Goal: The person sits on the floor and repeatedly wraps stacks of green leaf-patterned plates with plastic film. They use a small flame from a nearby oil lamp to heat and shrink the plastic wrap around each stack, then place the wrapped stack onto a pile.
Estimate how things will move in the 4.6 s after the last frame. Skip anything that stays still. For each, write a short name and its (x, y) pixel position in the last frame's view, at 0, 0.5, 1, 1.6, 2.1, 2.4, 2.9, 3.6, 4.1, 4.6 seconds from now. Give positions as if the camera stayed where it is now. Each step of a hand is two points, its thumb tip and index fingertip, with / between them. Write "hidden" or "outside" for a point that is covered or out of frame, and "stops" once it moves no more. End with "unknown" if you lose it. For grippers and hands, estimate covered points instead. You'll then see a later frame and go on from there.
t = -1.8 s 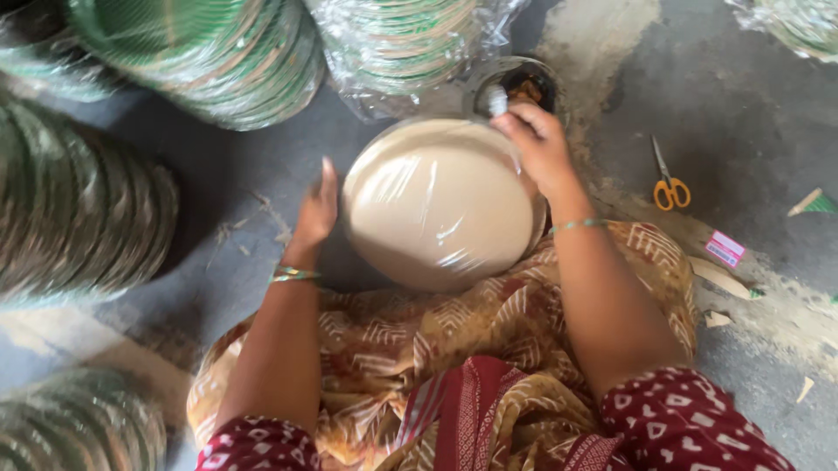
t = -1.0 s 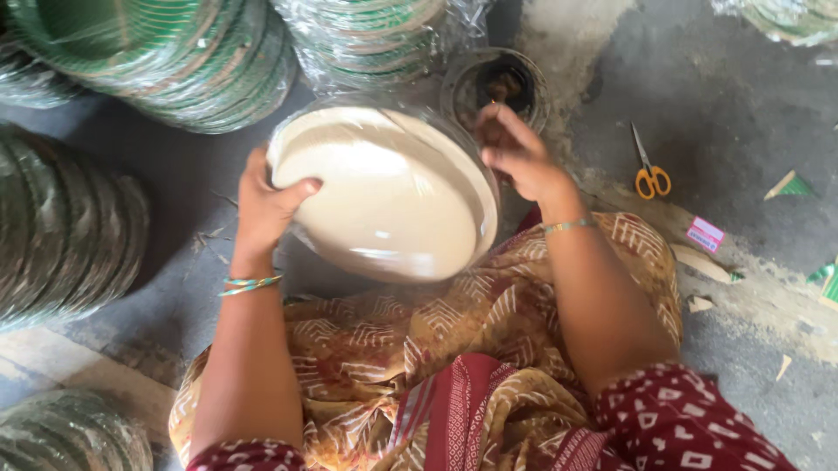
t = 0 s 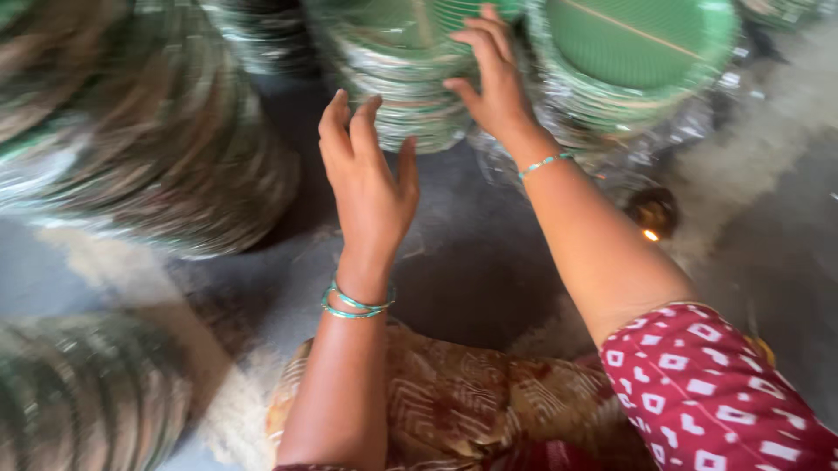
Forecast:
plastic-wrapped stack of green leaf-patterned plates: (632, 46) (604, 52) (780, 84) (471, 256) (442, 221) (447, 220) (463, 238) (548, 451) (515, 222) (504, 268)
left hand: (409, 148)/(374, 106) (520, 86)/(528, 45) outside (332, 194)/(344, 174) (344, 272)/(316, 252) (388, 249)/(340, 235) (402, 284)/(395, 295) (346, 387)/(336, 407) (395, 217)/(396, 208) (477, 175)/(472, 173)
right hand: (450, 86)/(459, 41) (676, 211)/(682, 195) (678, 227)/(721, 192) (601, 262)/(593, 262) (512, 302)/(531, 283) (481, 276)/(513, 273) (524, 286)/(521, 306) (676, 397)/(674, 383) (610, 255)/(597, 264) (599, 245)/(596, 240)

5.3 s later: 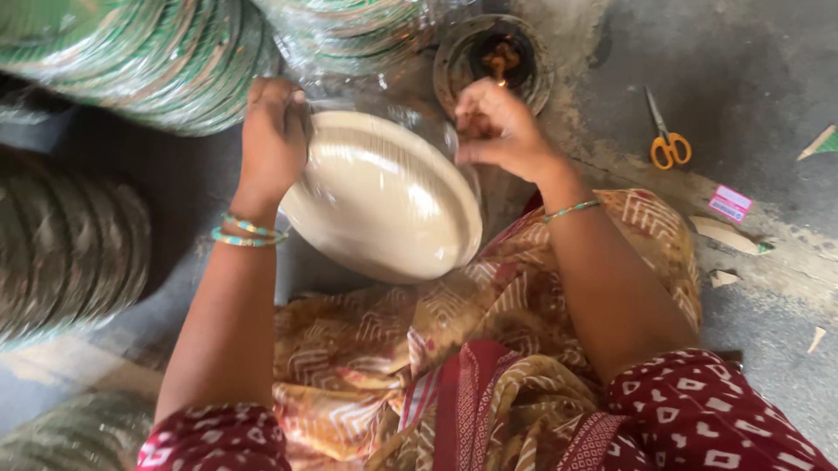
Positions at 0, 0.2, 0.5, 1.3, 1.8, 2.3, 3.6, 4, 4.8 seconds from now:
plastic-wrapped stack of green leaf-patterned plates: (381, 191) (379, 215) (374, 253) (423, 184) (377, 201) (333, 182) (423, 254) (330, 191) (421, 167)
left hand: (300, 108)/(302, 100) (300, 153)/(303, 140) (295, 183)/(301, 185) (363, 200)/(330, 178) (319, 194)/(297, 168) (332, 266)/(285, 214) (104, 212)/(107, 203) (204, 154)/(203, 150) (327, 97)/(327, 101)
right hand: (462, 153)/(468, 114) (421, 174)/(410, 146) (335, 196)/(336, 187) (501, 108)/(497, 112) (470, 151)/(473, 129) (414, 179)/(424, 143) (453, 80)/(454, 90) (441, 121)/(436, 123) (503, 88)/(517, 82)

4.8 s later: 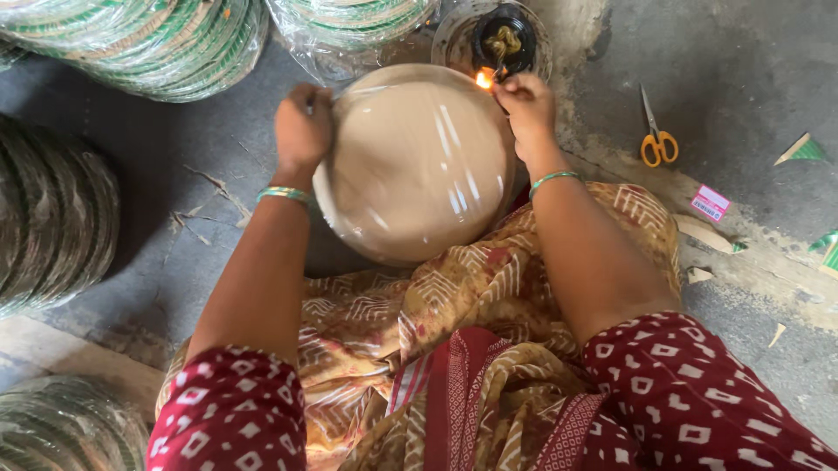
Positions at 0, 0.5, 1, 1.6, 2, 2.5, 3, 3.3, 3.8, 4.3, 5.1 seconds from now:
plastic-wrapped stack of green leaf-patterned plates: (414, 164) (365, 222) (372, 219) (402, 168) (284, 166) outside outside outside outside outside hidden
plastic-wrapped stack of green leaf-patterned plates: outside outside outside outside outside outside outside outside outside outside (232, 206)
left hand: (323, 88)/(321, 93) (324, 147)/(327, 142) (281, 121)/(293, 123) (336, 163)/(312, 168) (257, 209)/(155, 128) (124, 122)/outside (333, 37)/outside outside (284, 7)/outside outside (186, 302)/(194, 296)
right hand: (496, 90)/(509, 85) (401, 158)/(391, 140) (388, 141)/(392, 132) (484, 104)/(479, 104) (449, 152)/(427, 97) outside (397, 18)/outside (528, 73)/(526, 56) (484, 115)/(480, 95) (482, 58)/(497, 12) (385, 229)/(378, 230)

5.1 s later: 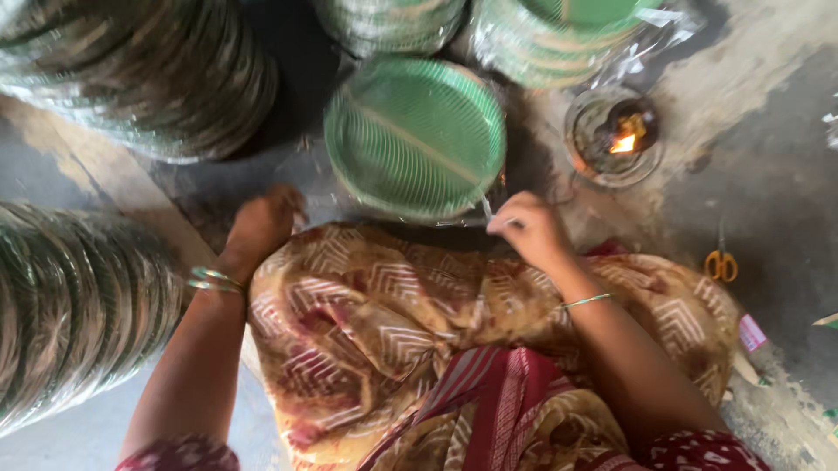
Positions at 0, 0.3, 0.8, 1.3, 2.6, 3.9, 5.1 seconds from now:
plastic-wrapped stack of green leaf-patterned plates: (415, 137) (413, 149) (425, 142) (459, 141) (507, 182) (604, 210) (524, 183)
left hand: (293, 199)/(300, 197) (295, 242)/(286, 239) (360, 173)/(334, 181) (392, 174)/(392, 200) (434, 91)/(429, 86) (519, 111)/(512, 114) (457, 150)/(428, 136)
right hand: (497, 227)/(493, 225) (500, 280)/(491, 266) (464, 206)/(479, 207) (528, 200)/(520, 212) (576, 156)/(577, 158) (523, 142)/(525, 126) (596, 175)/(592, 173)

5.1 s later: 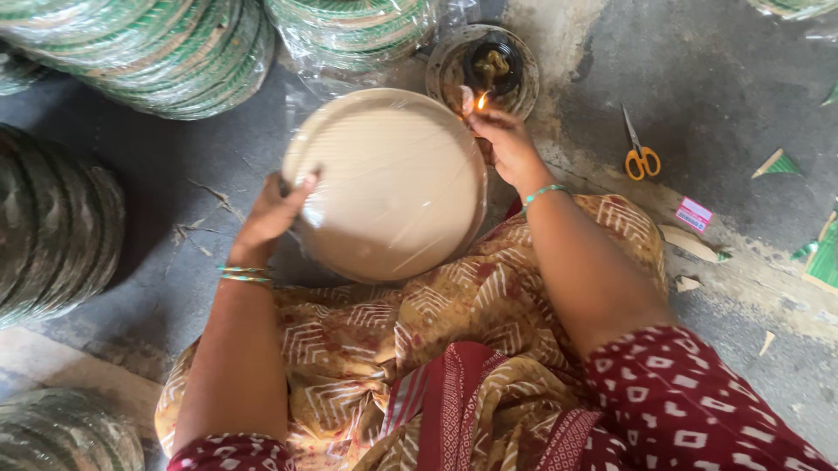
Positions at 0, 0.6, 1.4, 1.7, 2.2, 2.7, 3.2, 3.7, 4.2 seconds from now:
plastic-wrapped stack of green leaf-patterned plates: (385, 184) (328, 161) (349, 197) (425, 188) (372, 196) (420, 180) (372, 202) (367, 232) (420, 174)
left hand: (317, 179)/(294, 172) (339, 260)/(307, 212) (239, 258)/(232, 255) (167, 173)/(157, 166) (257, 149)/(258, 143) (342, 105)/(338, 110) (272, 121)/(277, 122) (305, 130)/(311, 128) (358, 195)/(332, 181)
right hand: (476, 121)/(473, 121) (428, 144)/(422, 127) (469, 192)/(481, 192) (443, 60)/(437, 70) (441, 116)/(438, 111) (498, 114)/(515, 111) (436, 160)/(421, 132) (369, 172)/(375, 162) (497, 107)/(494, 111)

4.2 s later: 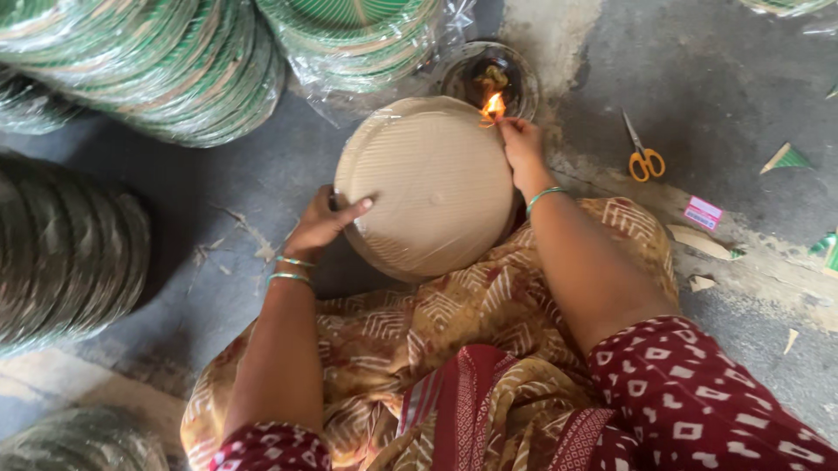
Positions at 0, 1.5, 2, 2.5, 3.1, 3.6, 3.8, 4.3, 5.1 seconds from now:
plastic-wrapped stack of green leaf-patterned plates: (426, 187) outside outside outside outside hidden hidden hidden hidden
plastic-wrapped stack of green leaf-patterned plates: (348, 16) (348, 16) (348, 16) outside (316, 212) (315, 169) (326, 186) (331, 191) (372, 297)
left hand: (365, 209)/(340, 197) (317, 113)/(231, 53) (343, 49)/(277, 31) outside outside (227, 267)/(198, 247) (244, 321)/(211, 293) (307, 254)/(294, 262) (163, 350)/(154, 344)
right hand: (498, 119)/(495, 123) (270, 1)/outside (547, 62)/(565, 33) (504, 100)/(502, 81) (445, 142)/(429, 135) (414, 192)/(410, 197) (427, 258)/(437, 249) (405, 247)/(419, 247) (528, 137)/(537, 153)

